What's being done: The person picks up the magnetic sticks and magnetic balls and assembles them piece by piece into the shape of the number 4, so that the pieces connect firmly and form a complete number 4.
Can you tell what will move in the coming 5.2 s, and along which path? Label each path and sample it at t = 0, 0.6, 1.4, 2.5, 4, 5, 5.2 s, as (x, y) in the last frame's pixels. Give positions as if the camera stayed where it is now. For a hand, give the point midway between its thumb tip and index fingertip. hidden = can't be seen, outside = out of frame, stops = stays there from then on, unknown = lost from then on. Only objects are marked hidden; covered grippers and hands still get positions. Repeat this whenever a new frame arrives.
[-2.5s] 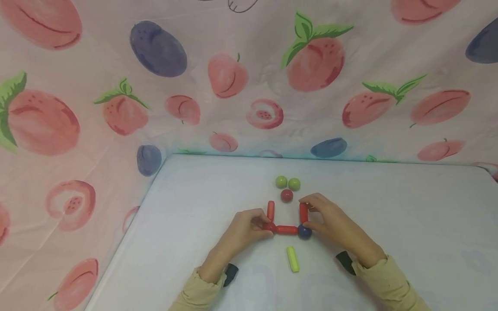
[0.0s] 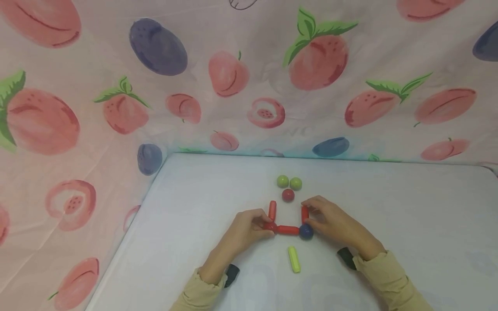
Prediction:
right hand: (304, 214) (298, 204) (288, 199) (287, 204) (286, 204) (280, 196) (278, 196)

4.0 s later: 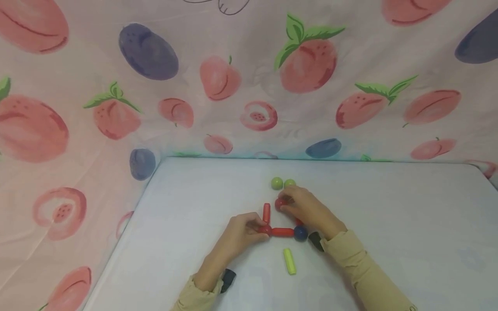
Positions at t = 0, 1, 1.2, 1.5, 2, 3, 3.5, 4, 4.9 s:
red magnetic ball: (279, 204) (275, 197) (273, 197) (269, 197) stops
left hand: (269, 233) (269, 233) (269, 233) (269, 234) (269, 234) (269, 233) (269, 233) (269, 232) (285, 228)
right hand: (280, 205) (274, 198) (272, 198) (270, 199) (268, 199) (268, 200) (268, 200) (274, 193) (287, 188)

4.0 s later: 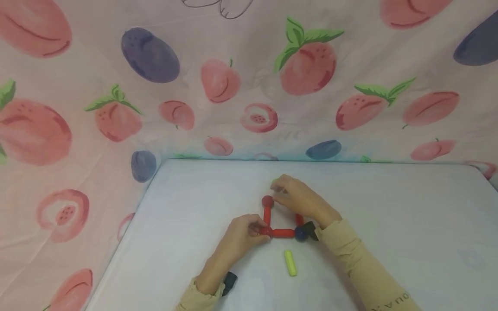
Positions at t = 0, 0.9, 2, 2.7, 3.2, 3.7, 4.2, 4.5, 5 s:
green magnetic ball: (290, 185) (289, 187) (291, 189) (292, 193) (294, 194) (296, 197) (295, 200) stops
left hand: (270, 233) (286, 229) (303, 233) (303, 236) (301, 233) stops
right hand: (274, 194) (288, 189) (291, 187) (293, 190) (294, 192) (296, 194) stops

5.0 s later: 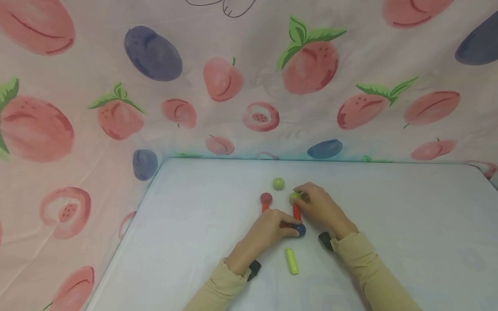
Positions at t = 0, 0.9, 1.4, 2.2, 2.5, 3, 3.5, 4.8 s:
right hand: (294, 196) (299, 202) (302, 212) (299, 234) (297, 240) (290, 256) (290, 264) (294, 256)

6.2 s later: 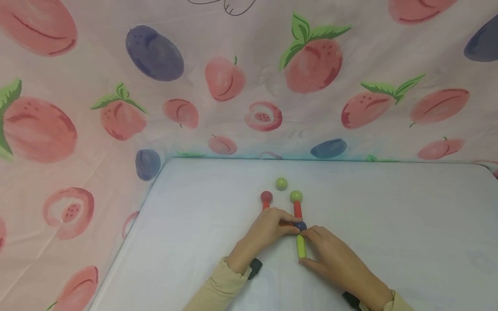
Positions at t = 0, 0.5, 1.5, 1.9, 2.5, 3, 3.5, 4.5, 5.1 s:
right hand: (301, 248) (301, 248) (302, 237) (300, 223) (296, 206) (292, 197) (286, 191) (283, 188) (282, 190)

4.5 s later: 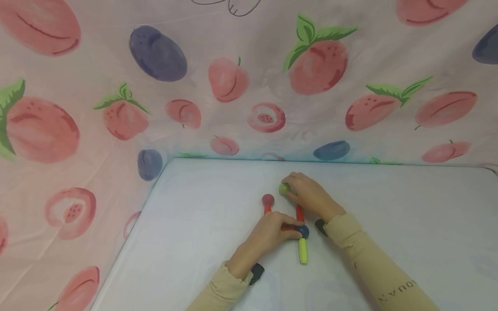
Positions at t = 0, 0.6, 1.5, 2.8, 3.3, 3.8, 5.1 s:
green magnetic ball: (284, 187) (284, 190) (290, 193) (304, 206) (312, 213) (316, 220) (316, 241)
left hand: (303, 231) (303, 231) (303, 231) (303, 232) (307, 238) (307, 246) (307, 245)
right hand: (285, 189) (284, 191) (290, 194) (304, 209) (311, 216) (314, 223) (316, 244)

